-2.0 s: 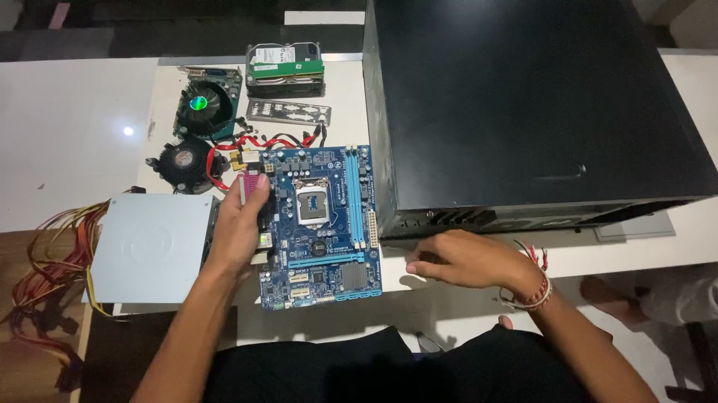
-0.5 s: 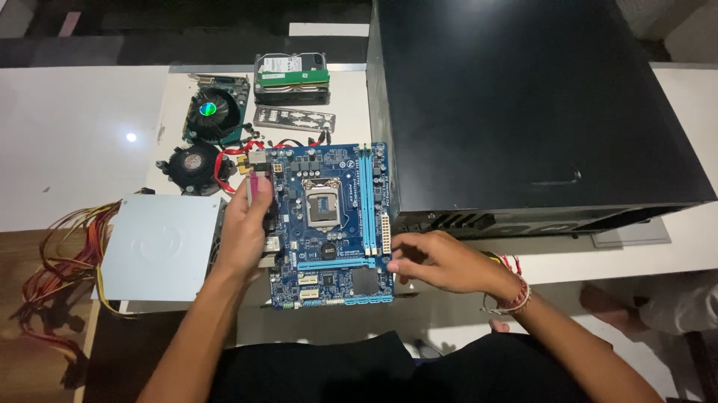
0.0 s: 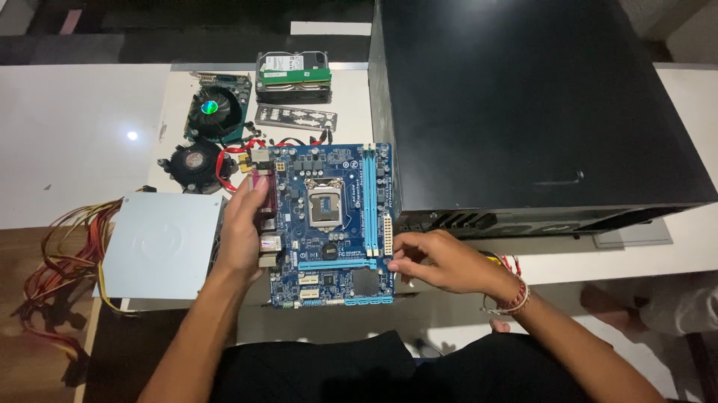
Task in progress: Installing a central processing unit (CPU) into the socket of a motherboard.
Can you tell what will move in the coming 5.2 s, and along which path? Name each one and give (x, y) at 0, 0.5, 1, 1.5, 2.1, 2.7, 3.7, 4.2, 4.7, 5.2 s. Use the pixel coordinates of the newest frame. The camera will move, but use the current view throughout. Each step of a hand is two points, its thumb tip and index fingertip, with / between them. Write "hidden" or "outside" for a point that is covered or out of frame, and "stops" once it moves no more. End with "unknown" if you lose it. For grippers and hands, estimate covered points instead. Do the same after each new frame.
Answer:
blue motherboard: (329, 226) (323, 224) (324, 225) (324, 227) (324, 229) (322, 232) (315, 236) (323, 234) (331, 233) (343, 240)
left hand: (256, 174)/(280, 171) (264, 180)/(281, 172) (265, 180)/(282, 181) (264, 176)/(287, 181) (268, 181)/(289, 175) (272, 198)/(282, 173) (253, 202)/(268, 179) (255, 200)/(264, 178) (260, 207)/(271, 180) (287, 221)/(292, 182)
right hand: (393, 269)/(390, 262) (388, 268)/(383, 265) (389, 268)/(385, 265) (391, 266)/(388, 263) (391, 264)/(386, 260) (388, 265)/(382, 256) (390, 270)/(385, 266) (397, 272)/(398, 269) (404, 266)/(402, 267) (403, 258)/(389, 232)

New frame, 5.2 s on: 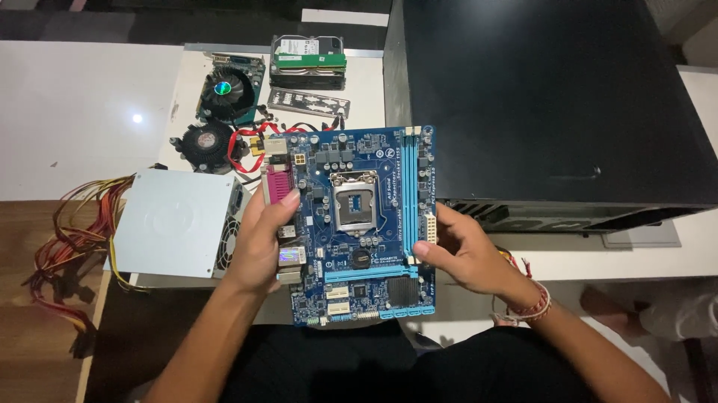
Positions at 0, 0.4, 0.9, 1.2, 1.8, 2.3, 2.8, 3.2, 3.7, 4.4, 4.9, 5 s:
blue motherboard: (357, 226) (362, 228) (367, 236) (372, 240) (383, 236) (377, 236) (357, 255) (334, 257) (324, 261) (318, 247) (328, 244) (329, 247)
left hand: (303, 203)/(308, 166) (301, 208)/(308, 169) (305, 230)/(318, 180) (315, 226)/(323, 173) (321, 217)/(334, 185) (307, 215)/(318, 179) (297, 241)/(307, 178) (269, 208)/(298, 193) (292, 214)/(307, 188) (244, 192)/(266, 186) (256, 205)/(279, 175) (256, 208)/(282, 178)
right hand: (415, 247)/(402, 221) (412, 240)/(403, 224) (410, 241)/(409, 210) (414, 237)/(414, 204) (422, 237)/(425, 199) (417, 237)/(418, 202) (402, 243)/(398, 214) (389, 236)/(369, 221) (366, 233)/(354, 235) (400, 260)/(408, 224) (423, 349)/(390, 231) (398, 277)/(392, 235)

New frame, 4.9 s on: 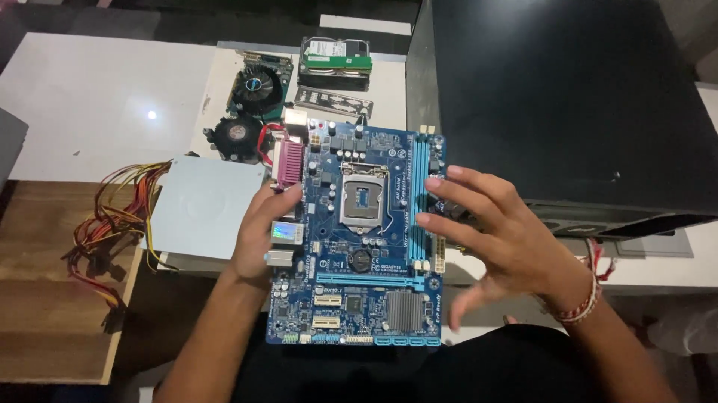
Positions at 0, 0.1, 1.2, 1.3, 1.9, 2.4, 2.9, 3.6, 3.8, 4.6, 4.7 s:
blue motherboard: (359, 232) (360, 234) (363, 235) (364, 235) (364, 235) (364, 237) (373, 234) (375, 224) (383, 235) (374, 228) (372, 231)
left hand: (297, 190)/(316, 165) (297, 193)/(319, 168) (304, 195)/(329, 171) (300, 194)/(325, 171) (303, 192)/(328, 172) (303, 193)/(327, 173) (321, 218)/(339, 170) (312, 200)/(325, 165) (315, 192)/(338, 171) (320, 194)/(336, 171) (320, 197)/(335, 176)
right hand: (447, 333)/(423, 219) (424, 266)/(423, 223) (414, 234)/(396, 236) (414, 233)/(396, 235) (406, 233)/(412, 237) (405, 234)/(416, 239) (426, 227)/(405, 239) (439, 217)/(424, 227) (446, 228)/(441, 233) (409, 213)/(401, 207) (406, 218)/(401, 208)

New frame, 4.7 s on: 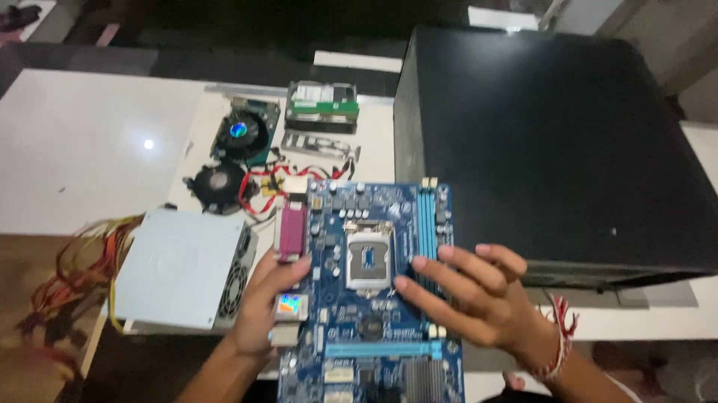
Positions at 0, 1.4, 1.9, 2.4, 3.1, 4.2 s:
blue motherboard: (366, 300) (354, 294) hidden hidden (351, 294) (349, 294)
left hand: (307, 264)/(323, 234) (280, 321)/(276, 277) unknown
right hand: (405, 288)/(400, 281) (391, 294)/(385, 284) (385, 292)/(383, 284) (387, 287)/(384, 284) (388, 285)/(385, 283) (382, 286)/(386, 287)

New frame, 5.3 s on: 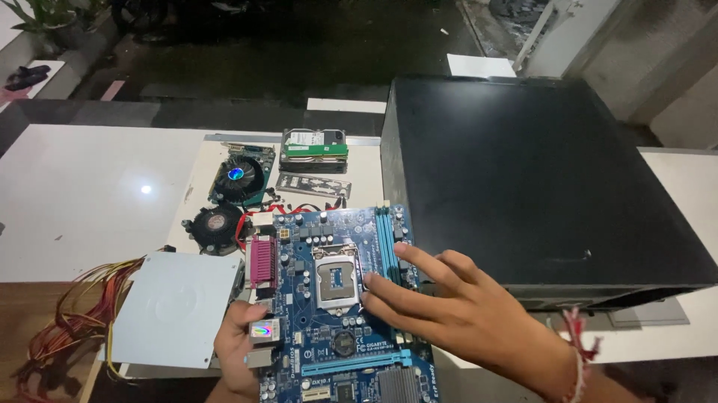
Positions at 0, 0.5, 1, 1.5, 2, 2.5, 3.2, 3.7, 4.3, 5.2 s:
left hand: (260, 328)/(260, 314) (264, 335)/(266, 321) (268, 324)/(271, 317) (274, 331)/(277, 320) (273, 328)/(275, 322) (274, 327)/(277, 324) (278, 332)/(279, 323) (274, 331)/(278, 321) stops
right hand: (417, 317)/(366, 301) (398, 327)/(374, 318) (377, 316)/(369, 306) (375, 303)/(375, 295) (384, 286)/(381, 283) (388, 273)/(383, 273) (381, 257)/(382, 255) (377, 239)/(379, 234) (374, 222)/(376, 217) (369, 221)/(371, 210)

